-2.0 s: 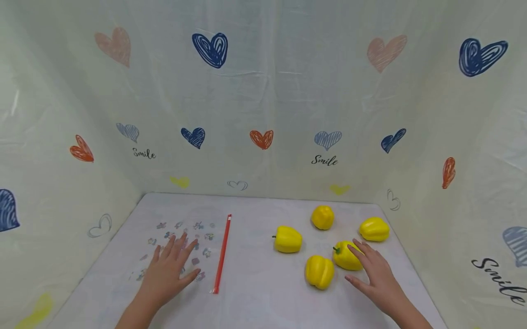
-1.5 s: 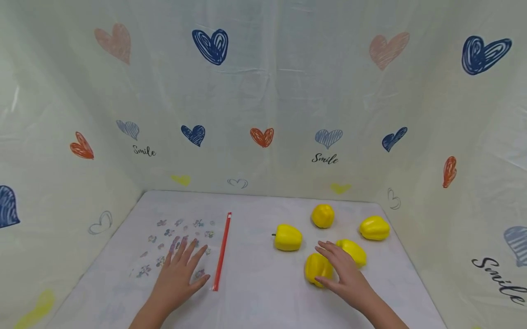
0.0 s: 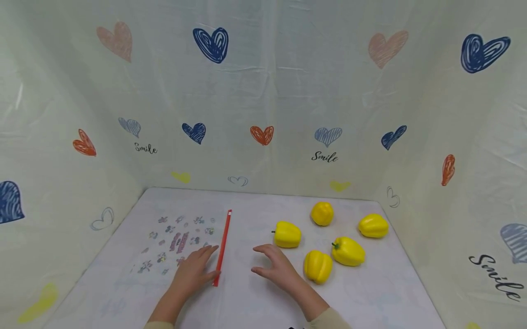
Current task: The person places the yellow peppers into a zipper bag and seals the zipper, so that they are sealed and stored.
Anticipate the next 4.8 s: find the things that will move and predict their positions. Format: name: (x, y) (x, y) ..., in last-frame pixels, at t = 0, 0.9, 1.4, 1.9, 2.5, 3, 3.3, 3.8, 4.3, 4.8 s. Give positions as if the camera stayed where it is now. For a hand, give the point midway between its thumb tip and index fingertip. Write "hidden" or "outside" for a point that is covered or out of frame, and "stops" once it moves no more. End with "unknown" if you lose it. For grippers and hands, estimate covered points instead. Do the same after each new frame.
clear printed zipper bag with red zip: (180, 244) (180, 244) (181, 243) (181, 243) (186, 243) (195, 245) (200, 246) (201, 245) (212, 240) (221, 237)
left hand: (215, 263) (217, 266) (217, 266) (216, 265) (217, 265) (224, 264) (226, 263) (224, 262) (223, 256) (221, 252)
right hand: (249, 262) (237, 261) (234, 263) (233, 264) (231, 263) (231, 262) (230, 264) (231, 263) (234, 256) (233, 249)

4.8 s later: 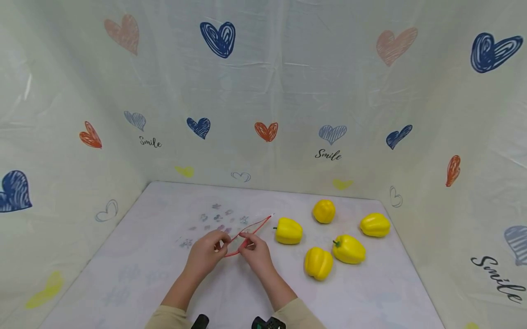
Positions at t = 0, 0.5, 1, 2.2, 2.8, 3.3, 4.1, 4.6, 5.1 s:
clear printed zipper bag with red zip: (224, 232) (224, 231) (226, 231) (234, 220) stops
left hand: (224, 247) (228, 251) (228, 246) (221, 231) (228, 234) stops
right hand: (235, 244) (237, 241) (239, 241) (248, 235) (251, 238) (263, 242) (292, 252) (317, 255) (321, 261)

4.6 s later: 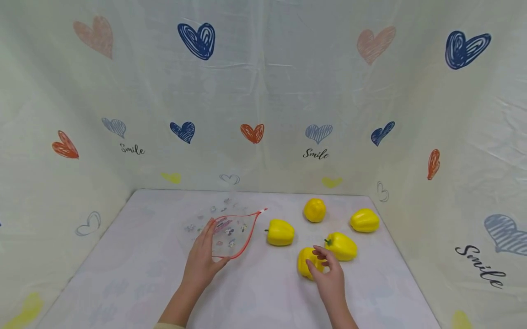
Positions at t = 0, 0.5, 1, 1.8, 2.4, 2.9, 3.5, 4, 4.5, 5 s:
clear printed zipper bag with red zip: (223, 226) (221, 225) (222, 226) (222, 225) (224, 227) (227, 229) (231, 235) (236, 239) (234, 237) (231, 236)
yellow bell pepper: (310, 263) (310, 263) (311, 263) (310, 262) (299, 257) (285, 249) (268, 249) (261, 250) (255, 248) (253, 246)
left hand: (218, 243) (217, 244) (217, 244) (217, 245) (220, 247) (223, 250) (230, 255) (237, 259) (237, 259) (235, 254)
right hand: (309, 255) (313, 260) (311, 263) (311, 264) (299, 258) (284, 249) (268, 249) (260, 249) (253, 247) (250, 245)

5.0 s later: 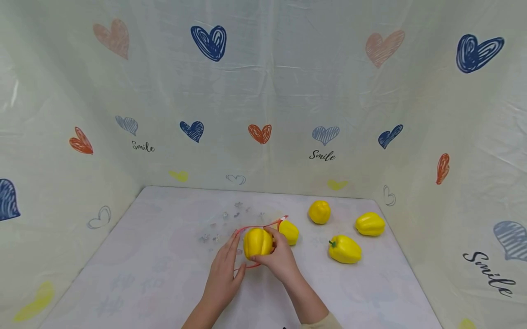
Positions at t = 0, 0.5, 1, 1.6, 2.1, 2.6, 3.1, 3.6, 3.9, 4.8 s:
yellow bell pepper: (258, 244) (252, 242) (249, 244) (247, 244) (240, 241) (233, 244) stops
right hand: (255, 244) (248, 242) (245, 245) (242, 242) (244, 241) (245, 244) (254, 248) (280, 237) (287, 233) (287, 236)

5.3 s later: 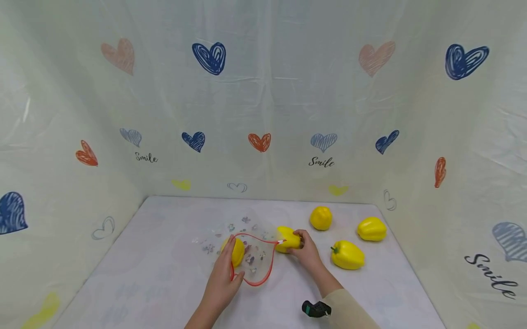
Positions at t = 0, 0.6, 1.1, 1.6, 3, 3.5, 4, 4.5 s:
yellow bell pepper: (287, 239) (289, 240) (297, 240) (304, 246) (300, 266) (283, 263) (272, 262) (263, 258)
right hand: (288, 244) (292, 245) (301, 246) (309, 253) (306, 273) (288, 269) (277, 267) (266, 262)

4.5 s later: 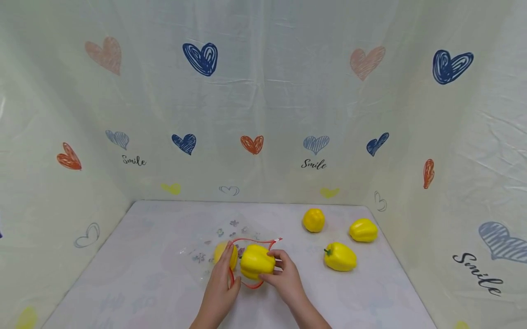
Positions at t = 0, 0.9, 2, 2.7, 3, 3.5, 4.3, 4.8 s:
yellow bell pepper: (257, 262) (250, 258) (246, 257) (240, 253) stops
right hand: (260, 267) (252, 261) (245, 261) (240, 255) (238, 254) (237, 253) (247, 260) (270, 261)

